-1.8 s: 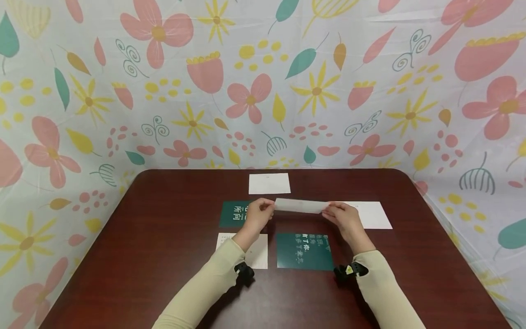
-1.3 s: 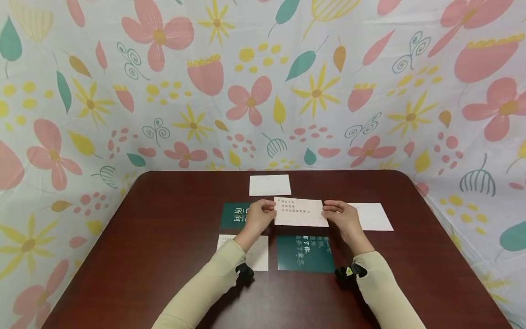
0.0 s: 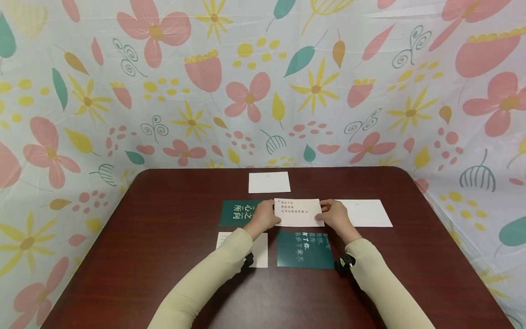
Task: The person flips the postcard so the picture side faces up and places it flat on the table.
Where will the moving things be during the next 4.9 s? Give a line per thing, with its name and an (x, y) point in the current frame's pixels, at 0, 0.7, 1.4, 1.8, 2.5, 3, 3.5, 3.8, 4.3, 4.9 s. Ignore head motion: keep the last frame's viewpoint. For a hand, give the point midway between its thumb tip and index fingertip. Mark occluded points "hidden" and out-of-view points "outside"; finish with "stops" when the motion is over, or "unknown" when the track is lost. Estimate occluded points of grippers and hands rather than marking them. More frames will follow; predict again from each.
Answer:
left hand: (286, 211) (285, 212) (315, 204) (333, 206) (346, 214) (348, 214) (344, 212) (344, 213) (340, 206) (340, 204)
right hand: (326, 210) (327, 210) (365, 204) (387, 204) (391, 213) (395, 212) (395, 213) (391, 212) (385, 205) (396, 200)

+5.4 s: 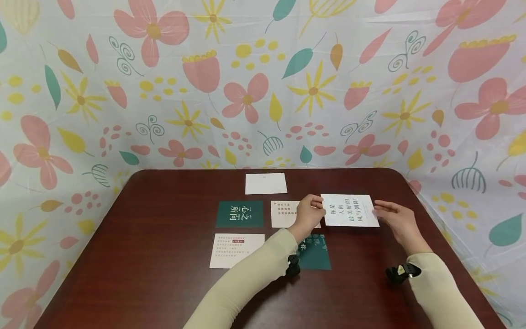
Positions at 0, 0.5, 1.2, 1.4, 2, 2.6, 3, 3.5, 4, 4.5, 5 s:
left hand: (334, 206) (333, 206) (336, 210) (336, 211) (338, 213) (330, 201) (308, 188) (277, 174) (257, 174) stops
right hand: (381, 205) (381, 207) (380, 210) (379, 211) (380, 212) (370, 200) (346, 187) (321, 178) (303, 179) (294, 180) (296, 180)

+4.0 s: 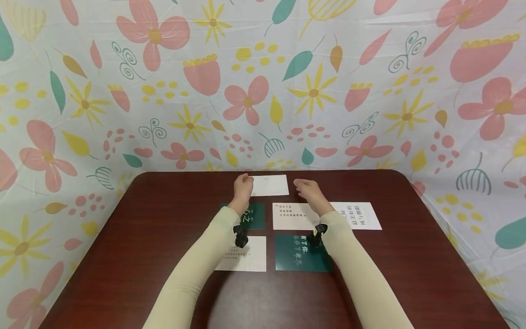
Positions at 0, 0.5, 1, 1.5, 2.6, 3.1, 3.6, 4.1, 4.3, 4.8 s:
dark green postcard with white back: (268, 186) (269, 185) (269, 186) (271, 182) (273, 175) (273, 179) (273, 180) (271, 180) (271, 182) (270, 186)
left hand: (258, 175) (257, 178) (256, 178) (258, 177) (263, 171) (264, 175) (263, 178) (262, 181) (263, 183) (264, 188)

